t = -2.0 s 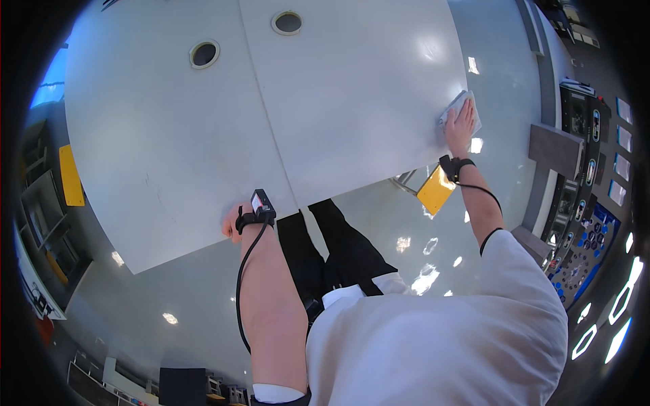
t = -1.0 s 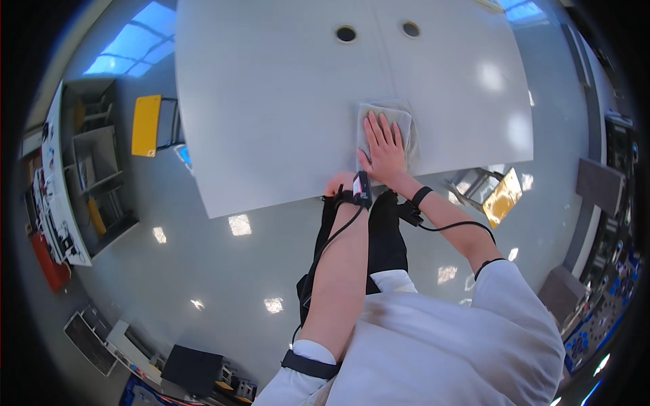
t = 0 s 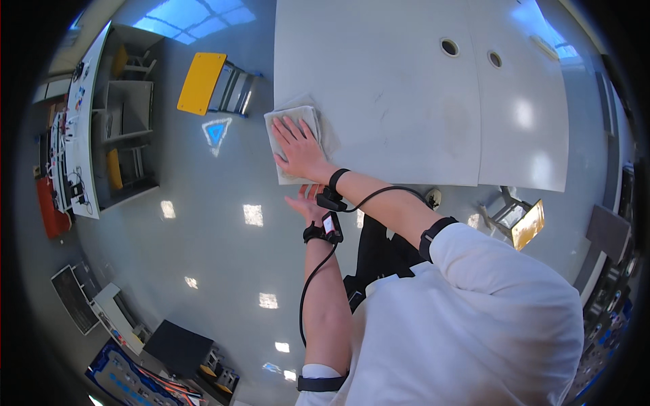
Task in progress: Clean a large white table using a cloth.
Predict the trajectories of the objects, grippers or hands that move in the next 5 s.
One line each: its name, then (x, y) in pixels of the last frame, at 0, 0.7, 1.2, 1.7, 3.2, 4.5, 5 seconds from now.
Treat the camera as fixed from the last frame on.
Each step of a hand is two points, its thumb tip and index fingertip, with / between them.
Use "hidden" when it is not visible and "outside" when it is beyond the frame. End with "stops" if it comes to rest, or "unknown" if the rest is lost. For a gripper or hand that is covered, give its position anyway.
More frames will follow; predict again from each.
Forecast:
folded light gray cleaning cloth: (294, 135) (472, 120) (462, 106) (374, 69) (346, 32) (353, 10) (460, 40)
left hand: (282, 195)/(307, 181) (275, 174)/(281, 181) (288, 180)/(295, 187) (297, 181)/(304, 184) (281, 116)/(293, 135) (278, 14)/(287, 32) outside/(283, 8)
right hand: (277, 152)/(277, 122) (455, 117)/(477, 102) (444, 111)/(460, 89) (359, 86)/(360, 54) (322, 44)/(336, 19) (334, 7)/outside (450, 27)/(474, 35)

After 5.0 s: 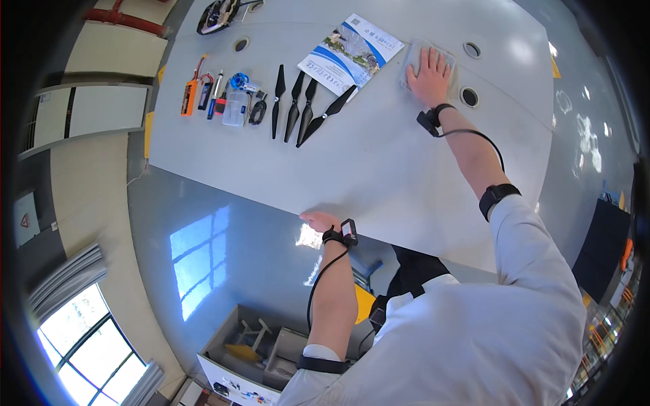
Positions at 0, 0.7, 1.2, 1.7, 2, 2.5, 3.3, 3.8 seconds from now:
folded light gray cleaning cloth: (430, 68) (392, 171) (323, 181) (234, 164) (194, 155) (207, 158) (195, 154) (176, 144)
left hand: (298, 213)/(315, 214) (304, 214)/(317, 214) (307, 211)/(318, 201) (264, 194)/(290, 189) (250, 199)/(269, 185) (215, 199)/(230, 183) (183, 178)/(202, 172) (175, 160)/(181, 168)
right hand: (410, 68)/(425, 49) (379, 199)/(378, 168) (329, 213)/(308, 191) (243, 187)/(225, 171) (198, 170)/(184, 158) (214, 174)/(197, 160) (198, 176)/(188, 157) (176, 169)/(167, 150)

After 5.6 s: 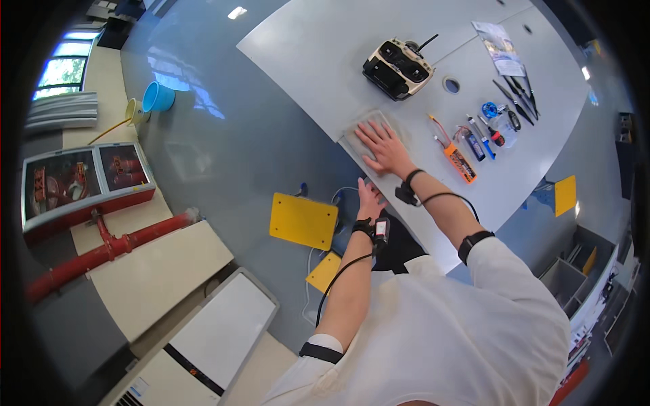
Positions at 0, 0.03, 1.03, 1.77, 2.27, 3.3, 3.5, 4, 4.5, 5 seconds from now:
folded light gray cleaning cloth: (372, 138) (368, 131) hidden (274, 33) (328, 88) (397, 26) (359, 50) (349, 88) (370, 12) (346, 103)
left hand: (361, 177)/(379, 183) (358, 174)/(376, 179) (320, 129)/(334, 135) (283, 93)/(294, 93) (280, 94)/(281, 100) (266, 103)/(268, 113) (269, 107)/(264, 113) (275, 106)/(267, 110) (260, 102)/(266, 109) (281, 103)/(276, 103)

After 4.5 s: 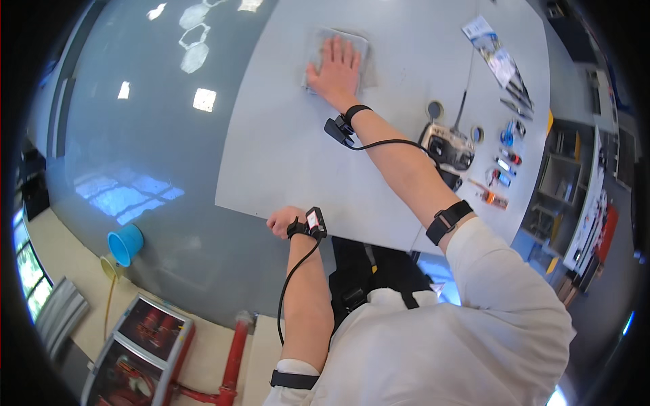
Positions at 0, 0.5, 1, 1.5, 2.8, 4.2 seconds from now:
folded light gray cleaning cloth: (339, 59) (381, 201) (462, 224) (459, 216) (457, 315) (520, 287)
left hand: (267, 227)/(276, 228) (282, 210)/(276, 211) (253, 191)/(248, 197) (325, 202)/(317, 206) (429, 203)/(419, 203) (507, 207)/(501, 212)
right hand: (313, 66)/(334, 40) (365, 225)/(370, 197) (444, 233)/(460, 214) (445, 228)/(454, 212) (467, 316)/(456, 311) (519, 294)/(517, 290)

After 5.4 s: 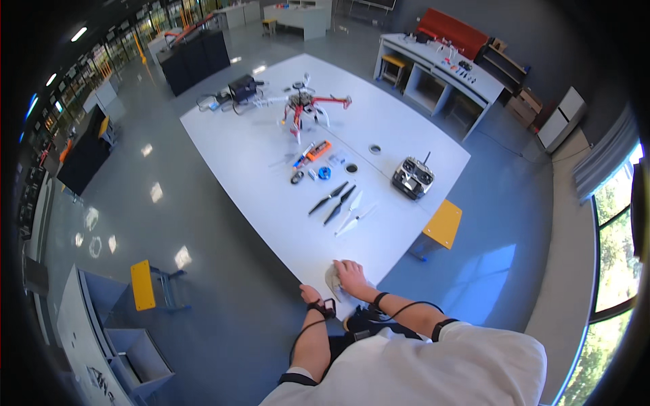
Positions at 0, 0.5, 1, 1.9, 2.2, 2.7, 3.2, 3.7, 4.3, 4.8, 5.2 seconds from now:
folded light gray cleaning cloth: (341, 278) (352, 280) (411, 220) (348, 276) (307, 255) (302, 256) (323, 267) (288, 236) (261, 205) (242, 183) (246, 173)
left hand: (300, 284)/(310, 287) (300, 293)/(308, 298) (297, 299)/(310, 305) (302, 294)/(313, 298) (304, 293)/(316, 295) (310, 296)/(320, 300) (206, 335)/(211, 332) (225, 296)/(233, 291) (199, 246)/(207, 244) (210, 185)/(220, 190) (214, 183)/(210, 191)
right hand: (336, 278)/(336, 262) (338, 289)/(333, 273) (405, 220)/(406, 207) (347, 290)/(333, 281) (307, 270)/(293, 264) (292, 270)/(288, 264) (306, 275)/(317, 250) (271, 248)/(275, 224) unknown

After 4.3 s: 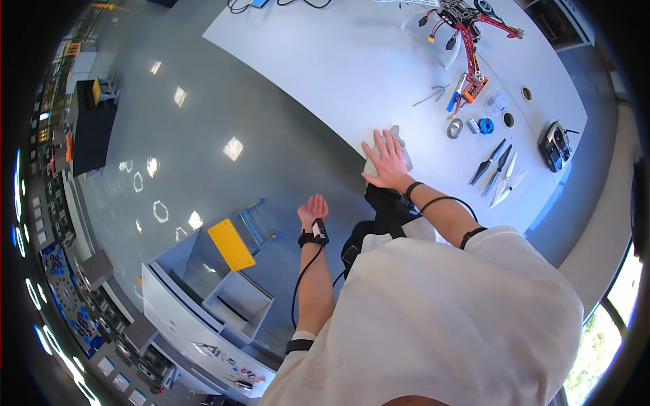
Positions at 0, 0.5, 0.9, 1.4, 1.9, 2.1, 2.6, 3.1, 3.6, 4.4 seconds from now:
folded light gray cleaning cloth: (395, 154) (360, 120) (362, 104) (390, 67) (392, 56) (386, 56) (343, 107) (364, 69) (381, 45) (344, 73)
left hand: (304, 203)/(311, 195) (295, 119)/(310, 119) (290, 104)/(286, 114) (293, 121)/(282, 127) (293, 125)/(281, 129) (286, 120)/(275, 125) (296, 112)/(292, 122) (287, 113)/(296, 122) (280, 107)/(301, 110) (281, 100)/(296, 105)

